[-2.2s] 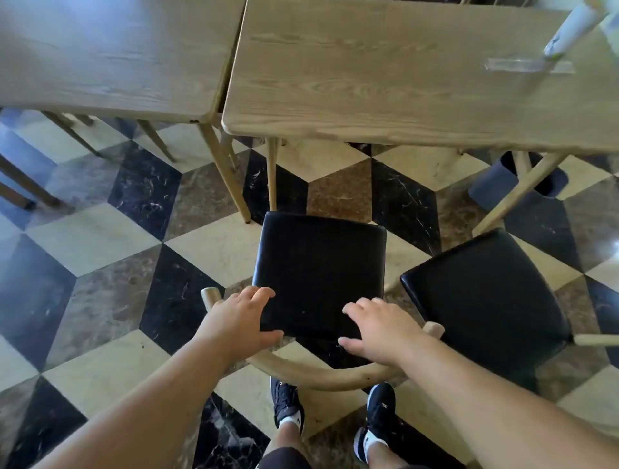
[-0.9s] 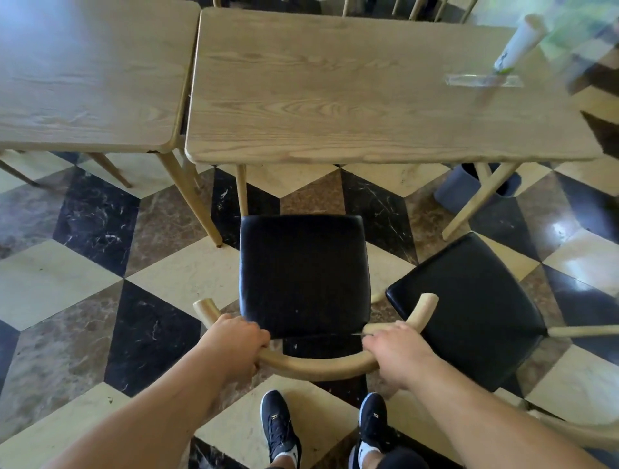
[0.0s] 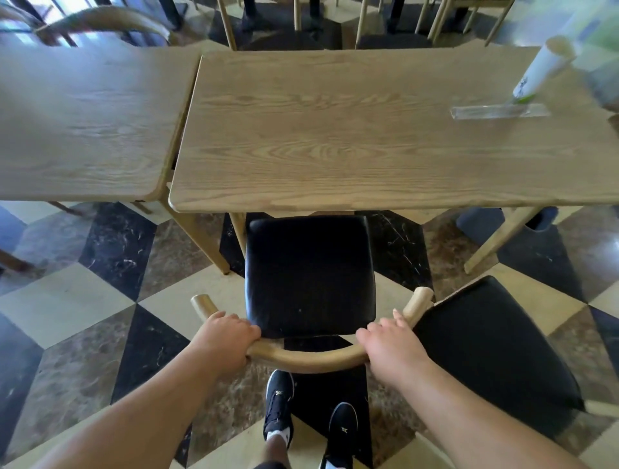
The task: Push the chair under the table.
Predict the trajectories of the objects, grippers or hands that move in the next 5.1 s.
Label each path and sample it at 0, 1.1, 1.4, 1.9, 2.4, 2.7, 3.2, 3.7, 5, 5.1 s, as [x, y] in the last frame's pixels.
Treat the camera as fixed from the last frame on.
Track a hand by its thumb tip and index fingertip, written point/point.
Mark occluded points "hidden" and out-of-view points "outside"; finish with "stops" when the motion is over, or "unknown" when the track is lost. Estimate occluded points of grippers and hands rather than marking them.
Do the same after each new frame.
wooden chair with black seat: [309, 280] [302, 253] [305, 252] [317, 246] stops
wooden chair with black seat: [503, 353] [503, 353] [503, 353] [503, 353] [503, 353] [503, 353] [503, 385] [506, 349] [500, 259] [506, 255]
left hand: [247, 351]/[259, 337] [255, 280]/[255, 271] [281, 276]/[287, 249] [489, 298]/[487, 256] outside outside outside outside/[571, 468] [489, 310]/[499, 303] [494, 303]/[502, 296]
right hand: [378, 347]/[365, 339] [367, 278]/[362, 266] [359, 275]/[365, 251] [570, 348]/[591, 321] outside outside outside outside [562, 337]/[573, 320] [566, 330]/[576, 314]

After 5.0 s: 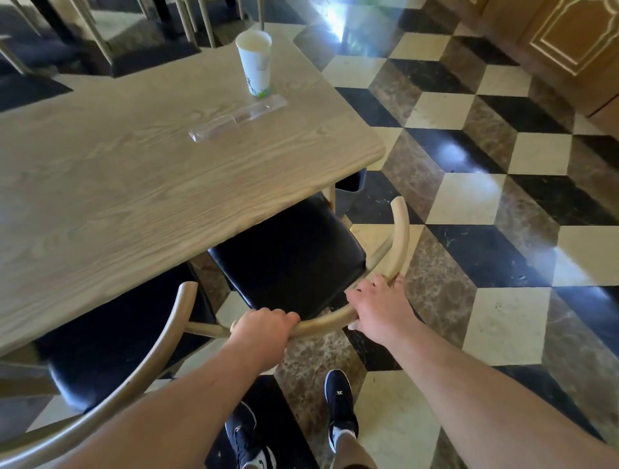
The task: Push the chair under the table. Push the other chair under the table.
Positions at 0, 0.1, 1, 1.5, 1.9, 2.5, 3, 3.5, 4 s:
wooden chair with black seat: [298, 261] [300, 255] [285, 244] [266, 245] [250, 238] [250, 238] hidden hidden hidden
left hand: [286, 333]/[294, 318] [287, 324]/[295, 309] [235, 289]/[243, 266] [178, 323]/[165, 290] [189, 74]/outside unknown
right hand: [350, 324]/[356, 299] [350, 316]/[356, 293] [317, 285]/[324, 267] [265, 291]/[270, 263] [287, 53]/outside unknown

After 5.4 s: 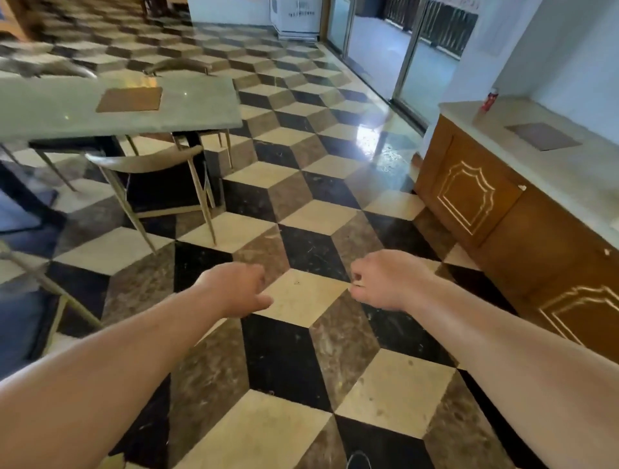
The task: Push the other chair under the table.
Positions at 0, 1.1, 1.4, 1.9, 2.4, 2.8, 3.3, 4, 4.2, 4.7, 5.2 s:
wooden chair with black seat: [24, 324] [24, 324] [24, 324] [24, 324] [24, 324] [24, 324] [24, 324] [24, 324] outside outside outside
left hand: [276, 298]/[265, 275] [103, 212]/[87, 216] [56, 197]/[41, 203] outside outside outside outside outside outside outside outside
right hand: [347, 282]/[358, 283] [146, 178]/[151, 177] [101, 155]/[108, 155] [14, 123]/[21, 126] outside outside outside outside outside outside outside

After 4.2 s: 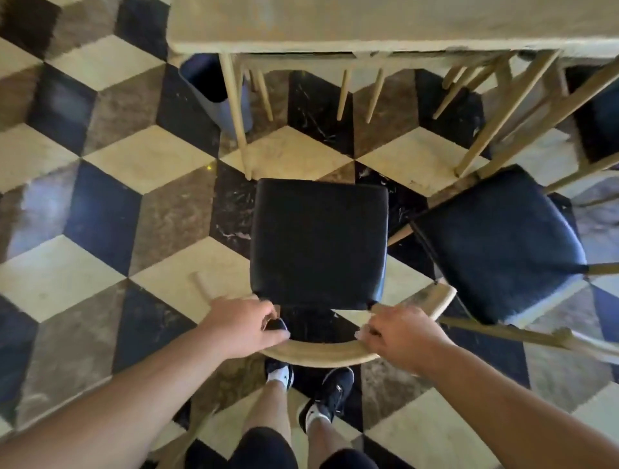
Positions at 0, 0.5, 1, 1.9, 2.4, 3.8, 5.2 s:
wooden chair with black seat: [319, 251] [318, 234] [313, 197] [311, 141] [314, 128] [313, 122] [326, 118]
left hand: [293, 334]/[272, 319] [272, 323]/[269, 305] [270, 254]/[265, 243] [269, 162]/[263, 150] [286, 120]/[276, 115] [288, 132]/[274, 116] outside
right hand: [358, 333]/[378, 340] [370, 323]/[375, 305] [361, 260]/[369, 246] [349, 166]/[358, 155] [370, 122]/[367, 120] [370, 123]/[360, 108] outside

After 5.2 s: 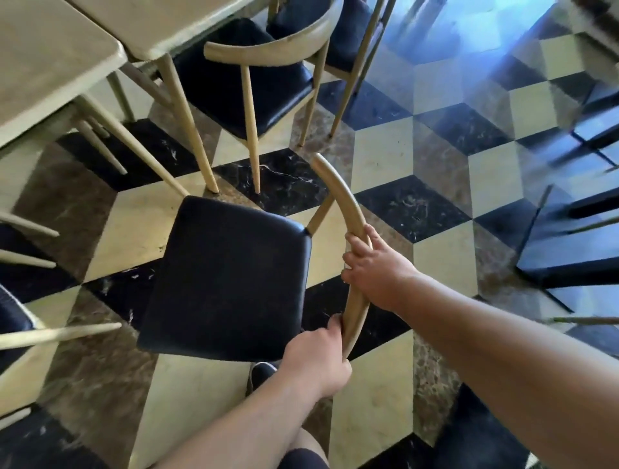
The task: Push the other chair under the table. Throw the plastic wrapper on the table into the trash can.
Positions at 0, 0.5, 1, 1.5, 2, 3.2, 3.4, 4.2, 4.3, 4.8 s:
wooden chair with black seat: [237, 280] [166, 265] [77, 250] [17, 218] [8, 200] outside stops
left hand: [344, 355]/[339, 316] [246, 344]/[246, 322] [118, 336]/[112, 321] [47, 290]/[43, 276] [6, 271]/[10, 266] outside outside unknown
right hand: [367, 289]/[349, 270] [284, 281]/[273, 269] [179, 277]/[166, 270] [112, 238]/[105, 231] [81, 211]/[78, 216] outside outside unknown

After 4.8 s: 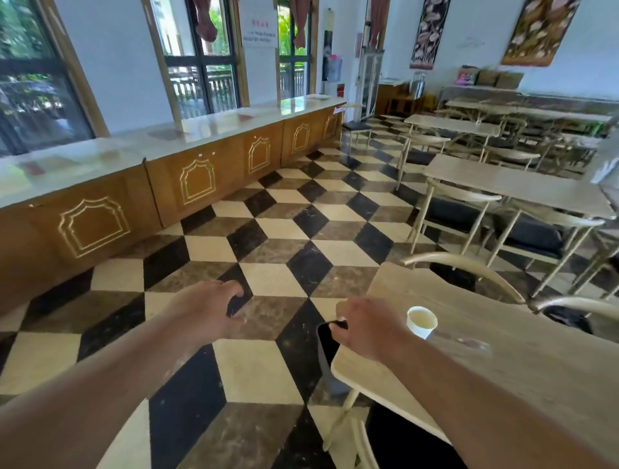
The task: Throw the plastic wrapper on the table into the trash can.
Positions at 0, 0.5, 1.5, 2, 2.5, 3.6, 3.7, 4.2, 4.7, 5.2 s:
clear plastic wrapper: [464, 341] [464, 341] [464, 341] [464, 341] [464, 341] [464, 341] [460, 340] [399, 284] [352, 295] hidden
left hand: [249, 318]/[244, 285] [238, 243]/[239, 224] [299, 175]/[305, 165] [355, 194]/[371, 186] [404, 215]/[423, 210] [401, 289]/[421, 293] stops
right hand: [330, 323]/[342, 320] [312, 251]/[320, 256] [342, 197]/[348, 201] [380, 223]/[392, 226] [415, 251]/[426, 258] [445, 320]/[469, 333] [444, 327]/[464, 339] [389, 281]/[387, 281] [346, 298]/[350, 298] [364, 287]/[366, 289]

